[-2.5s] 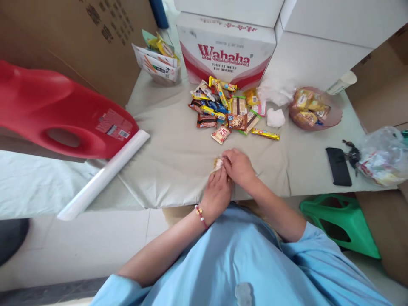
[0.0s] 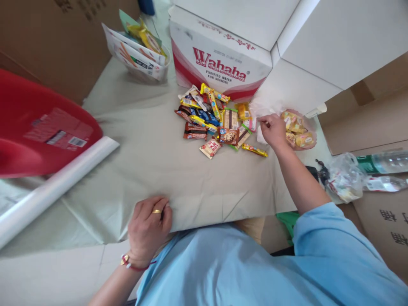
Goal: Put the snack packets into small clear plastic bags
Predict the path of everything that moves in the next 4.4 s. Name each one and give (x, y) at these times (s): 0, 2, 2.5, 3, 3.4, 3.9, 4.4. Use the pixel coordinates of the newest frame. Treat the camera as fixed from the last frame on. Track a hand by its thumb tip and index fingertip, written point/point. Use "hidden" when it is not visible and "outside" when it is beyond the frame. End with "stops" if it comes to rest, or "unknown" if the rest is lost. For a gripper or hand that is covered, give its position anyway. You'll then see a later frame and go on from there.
small clear plastic bag: (261, 135) (261, 135) (261, 135) (261, 135) (264, 131) (264, 145) (237, 172)
left hand: (167, 204)/(171, 201) (166, 206)/(172, 203) (166, 204)/(170, 203) (170, 205)/(174, 205) (208, 208)/(213, 208) (224, 195)/(227, 197) (236, 177)/(232, 178)
right hand: (263, 124)/(257, 121) (184, 177)/(177, 180) (267, 129)/(261, 129) (271, 138)/(270, 140) (264, 134)/(267, 134) (271, 143)/(275, 147) (266, 168)/(267, 169)

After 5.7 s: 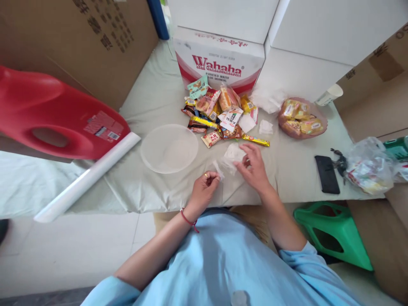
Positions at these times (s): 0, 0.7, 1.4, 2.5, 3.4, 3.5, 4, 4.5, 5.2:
small clear plastic bag: (228, 160) (229, 175) (230, 175) (225, 170) (233, 174) (232, 176) (230, 177) (225, 190) (225, 182)
left hand: (220, 177)/(218, 180) (231, 185)/(232, 180) (226, 181)/(227, 182) (204, 168)/(202, 174) (203, 170)/(205, 175) (203, 169)/(208, 172) (199, 171)/(205, 173) (187, 171)/(192, 177) (190, 183)/(208, 200)
right hand: (234, 163)/(236, 150) (231, 185)/(228, 173) (254, 164)/(254, 161) (258, 177)/(261, 181) (271, 171)/(273, 172) (279, 178)/(280, 177) (228, 187)/(225, 188) (275, 167)/(277, 170) (258, 167)/(259, 170)

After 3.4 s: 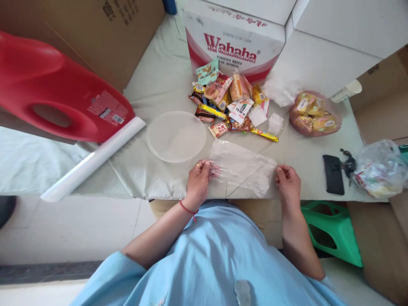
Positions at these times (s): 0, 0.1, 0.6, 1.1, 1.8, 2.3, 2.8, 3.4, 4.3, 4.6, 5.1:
small clear plastic bag: (242, 167) (241, 170) (240, 171) (239, 183) (234, 175) (255, 172) (245, 168) (248, 168) (241, 168) stops
yellow snack packet: (258, 96) (258, 96) (258, 96) (258, 96) (258, 96) (258, 96) (258, 96) (258, 96) (258, 96) (257, 94) (262, 120)
left hand: (210, 161)/(211, 166) (210, 159)/(214, 164) (207, 161)/(212, 164) (197, 161)/(201, 168) (198, 173)/(214, 191) (223, 184)/(218, 185) (226, 178)/(220, 177) (205, 183)/(204, 179) (217, 176)/(221, 161) stops
right hand: (280, 167)/(281, 169) (287, 175)/(288, 174) (235, 180)/(231, 181) (287, 163)/(287, 167) (268, 163)/(268, 165) (292, 158)/(292, 159) (257, 185)/(253, 174) (283, 179)/(273, 174) (279, 135)/(273, 135) (262, 102)/(258, 95) (270, 126)/(271, 119)

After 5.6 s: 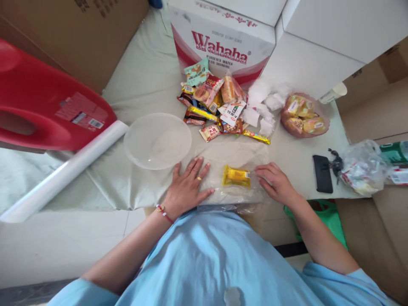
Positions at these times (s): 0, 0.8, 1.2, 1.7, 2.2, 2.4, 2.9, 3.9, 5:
small clear plastic bag: (233, 174) (231, 178) (230, 178) (235, 173) (235, 174) (236, 165) (237, 172) (233, 175) (241, 181)
yellow snack packet: (237, 177) (237, 177) (237, 177) (237, 177) (227, 176) (229, 174) (233, 175) (229, 173) (233, 175)
left hand: (212, 188)/(210, 165) (195, 203)/(211, 188) (205, 198)/(207, 198) (204, 169)/(200, 177) (212, 195)/(222, 188) (223, 187)/(233, 178) (222, 185)/(233, 174) (223, 169)/(220, 158) (232, 188)/(241, 178)
right hand: (255, 181)/(249, 176) (253, 196)/(247, 184) (258, 202)/(253, 199) (265, 163)/(261, 160) (231, 180)/(225, 175) (237, 171)/(230, 167) (234, 153)/(233, 152) (232, 187)/(220, 180) (258, 183)/(259, 184)

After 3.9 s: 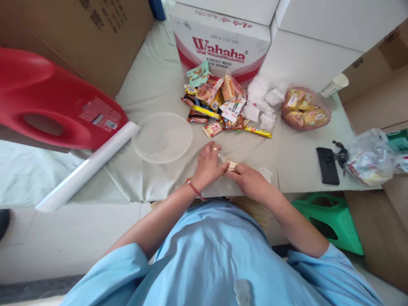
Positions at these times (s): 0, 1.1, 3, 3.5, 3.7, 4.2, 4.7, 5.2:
clear plastic bowl: (163, 138) (163, 138) (163, 138) (163, 138) (163, 138) (162, 137) (223, 156) (151, 132)
small clear plastic bag: (236, 167) (243, 173) (351, 98) (316, 102) (317, 100) (320, 96) stops
yellow snack packet: (231, 166) (235, 167) (350, 97) (316, 102) (317, 100) (320, 96) stops
left hand: (225, 162)/(222, 153) (235, 180)/(244, 170) (175, 186)/(178, 183) unknown
right hand: (235, 179)/(223, 173) (260, 175)/(261, 176) (356, 89)/(360, 90) (342, 76)/(331, 96) (302, 104)/(307, 103) (308, 133)/(311, 125) (274, 165)/(267, 163) (274, 127)/(271, 119)

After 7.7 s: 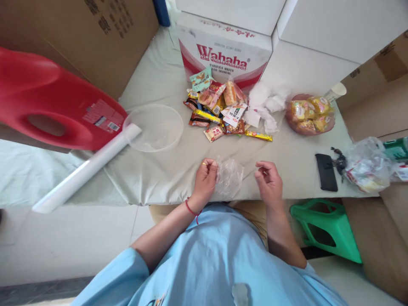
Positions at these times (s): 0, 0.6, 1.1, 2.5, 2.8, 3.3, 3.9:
small clear plastic bag: (228, 177) (225, 178) (232, 178) (231, 169) (229, 171) (212, 175) (234, 172)
left hand: (217, 160)/(216, 169) (220, 163)/(216, 169) (202, 154)/(203, 165) (220, 184)/(217, 190) (219, 184)/(215, 192) (176, 184)/(168, 174) (211, 169)/(210, 153)
right hand: (253, 171)/(254, 163) (240, 170)/(236, 168) (266, 171)/(268, 164) (236, 196)/(251, 169) (236, 171)/(240, 156) (245, 180)/(244, 182) (266, 175)/(267, 175)

